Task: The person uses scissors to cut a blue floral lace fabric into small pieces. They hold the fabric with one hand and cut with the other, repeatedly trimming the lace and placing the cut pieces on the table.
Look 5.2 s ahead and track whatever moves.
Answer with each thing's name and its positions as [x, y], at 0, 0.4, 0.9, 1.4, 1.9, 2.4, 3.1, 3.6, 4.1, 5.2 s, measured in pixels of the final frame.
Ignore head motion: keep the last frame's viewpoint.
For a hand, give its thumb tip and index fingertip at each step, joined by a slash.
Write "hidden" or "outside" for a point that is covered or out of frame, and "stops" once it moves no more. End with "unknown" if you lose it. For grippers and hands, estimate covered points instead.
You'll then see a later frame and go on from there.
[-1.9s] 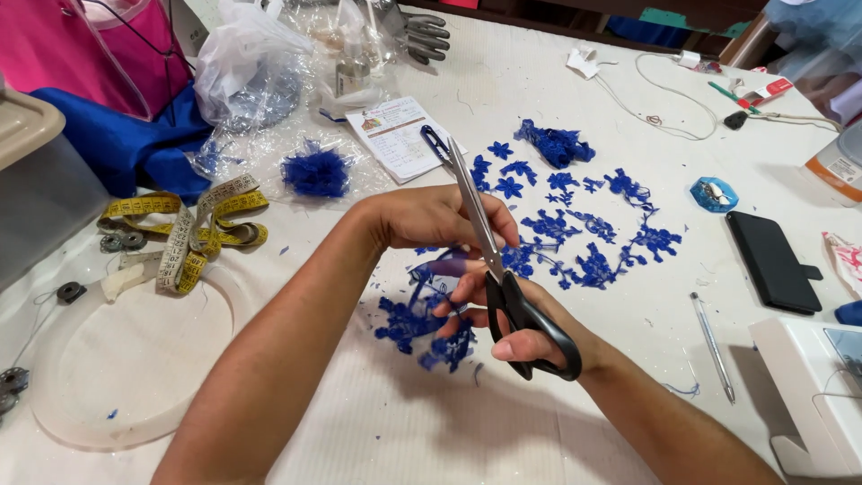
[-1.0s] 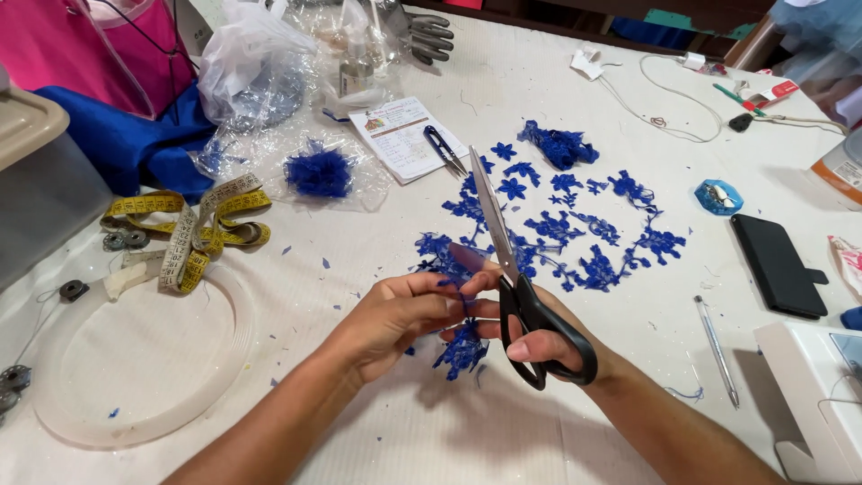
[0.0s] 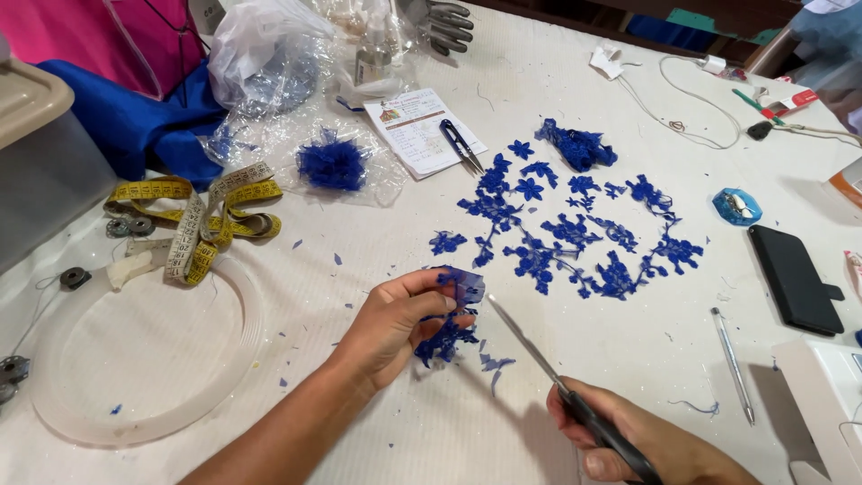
large black-handled scissors: [566, 393] [548, 393] [544, 392] [543, 389] [542, 389] [543, 392] [551, 397] stops
blue floral lace piece with sheer mesh: [453, 317] [450, 316] [450, 315] [446, 315] [445, 316] [445, 318] [444, 327] [444, 332] [443, 337] [441, 339]
left hand: [454, 302]/[460, 278] [463, 307]/[456, 275] [460, 314]/[453, 272] [460, 313]/[455, 275] [458, 314]/[453, 277] [458, 320]/[462, 282] [455, 332]/[464, 298] [454, 340]/[465, 303] [455, 350]/[467, 313] [455, 361]/[467, 331]
right hand: [569, 452]/[537, 418] [560, 451]/[522, 415] [561, 452]/[524, 413] [554, 454]/[524, 413] [554, 455]/[526, 416] [558, 459]/[530, 422] [578, 450]/[533, 421] [584, 452]/[541, 425] [608, 447]/[549, 427] [601, 455]/[564, 438]

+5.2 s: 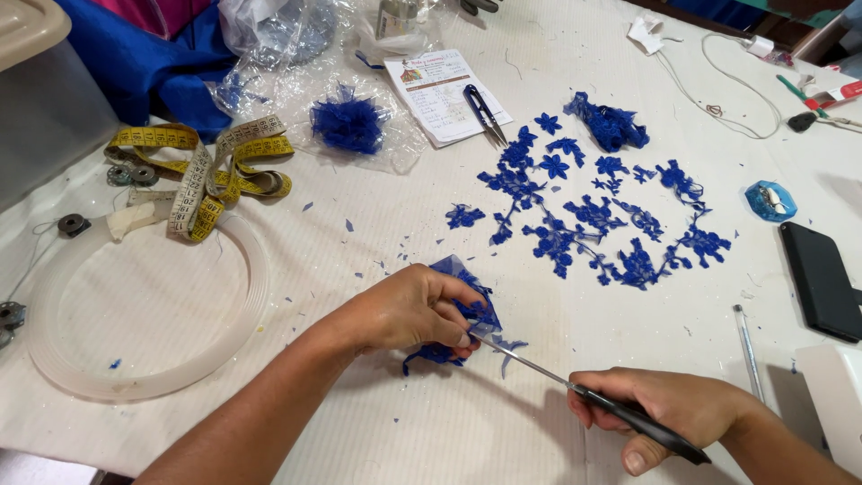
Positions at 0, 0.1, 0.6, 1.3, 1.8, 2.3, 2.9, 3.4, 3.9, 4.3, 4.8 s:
large black-handled scissors: [576, 389] [576, 389] [577, 389] [586, 329] [558, 252] [553, 240] [577, 322] [549, 366] [539, 368] [542, 351] [540, 349]
blue floral lace piece with sheer mesh: [458, 318] [458, 318] [459, 319] [469, 316] [476, 298] [471, 295] [456, 280] [448, 271] stops
left hand: [473, 342]/[485, 312] [472, 342]/[485, 311] [472, 344]/[484, 314] [478, 325]/[491, 306] [496, 324]/[502, 311] [471, 255]/[504, 273] [447, 234]/[483, 243] [443, 255]/[456, 269] [445, 251]/[461, 239] [457, 250]/[464, 220] [461, 254]/[466, 229]
right hand: [626, 452]/[579, 429] [627, 454]/[578, 428] [626, 449]/[586, 430] [593, 383]/[568, 363] [539, 290]/[516, 259] [523, 293]/[508, 252] [552, 374]/[549, 340] [535, 432]/[541, 383] [521, 441]/[525, 377] [519, 420]/[534, 374] [514, 418]/[535, 367]

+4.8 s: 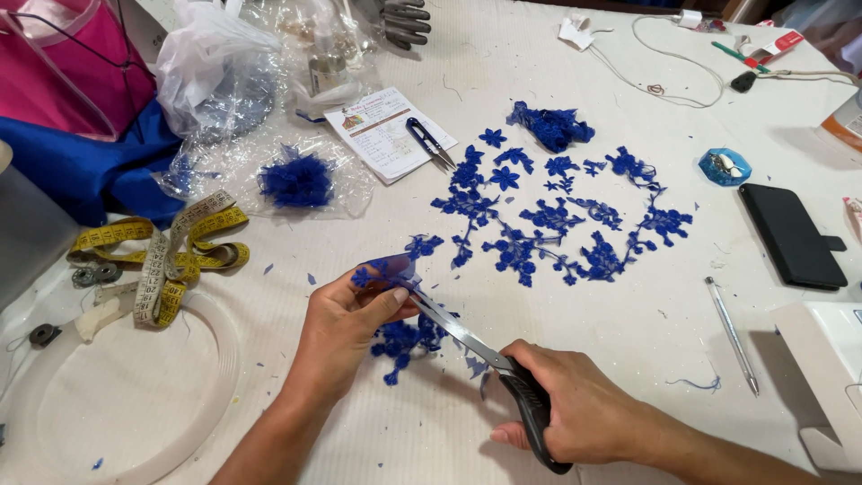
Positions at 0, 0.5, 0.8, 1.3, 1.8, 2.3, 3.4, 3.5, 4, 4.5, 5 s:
left hand: [404, 291]/[408, 265] [402, 290]/[404, 264] [403, 290]/[404, 266] [410, 298]/[410, 276] [413, 301]/[417, 278] stops
right hand: [489, 440]/[505, 384] [489, 438]/[505, 379] [490, 437]/[505, 378] [488, 431]/[501, 371] [489, 426]/[497, 365] [492, 425]/[502, 373] [517, 432]/[490, 388] stops

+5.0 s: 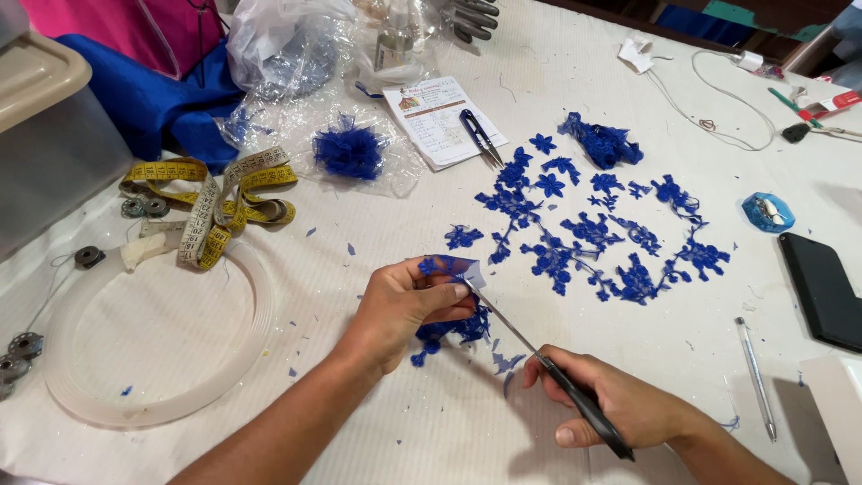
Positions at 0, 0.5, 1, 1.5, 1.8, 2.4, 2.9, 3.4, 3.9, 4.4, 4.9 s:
left hand: [465, 291]/[467, 269] [468, 268]/[474, 280] [457, 276]/[462, 254] [462, 282]/[465, 260] [462, 283]/[462, 260] [466, 286]/[464, 269] [471, 289]/[464, 269] [470, 292]/[468, 260] [465, 306]/[472, 267] [460, 317]/[469, 282] [459, 320]/[464, 293]
right hand: [559, 430]/[519, 388] [546, 429]/[516, 389] [549, 430]/[517, 394] [550, 431]/[517, 393] [546, 436]/[514, 396] [529, 436]/[511, 395] [527, 426]/[506, 396] [540, 425]/[511, 399] [559, 439]/[516, 397] [562, 440]/[515, 400] [568, 440]/[524, 409]

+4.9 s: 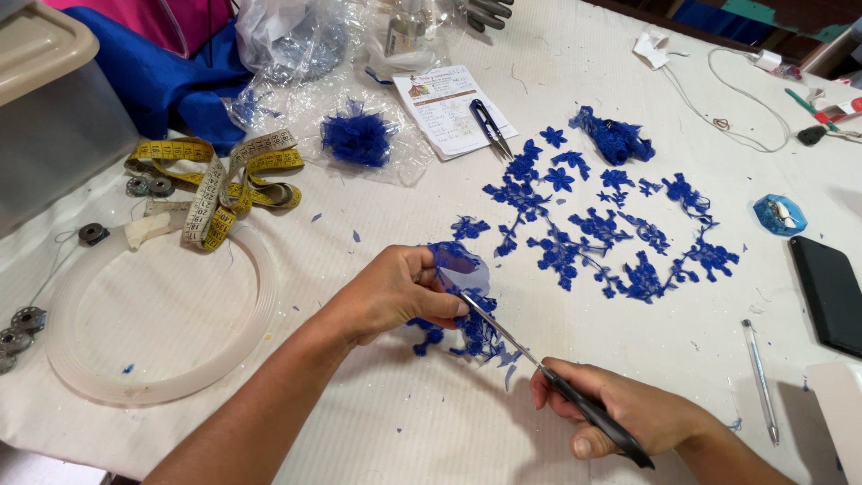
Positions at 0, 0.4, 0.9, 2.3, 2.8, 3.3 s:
left hand: [465, 312]/[470, 285] [466, 313]/[474, 289] [471, 320]/[484, 266] [467, 296]/[484, 252] stops

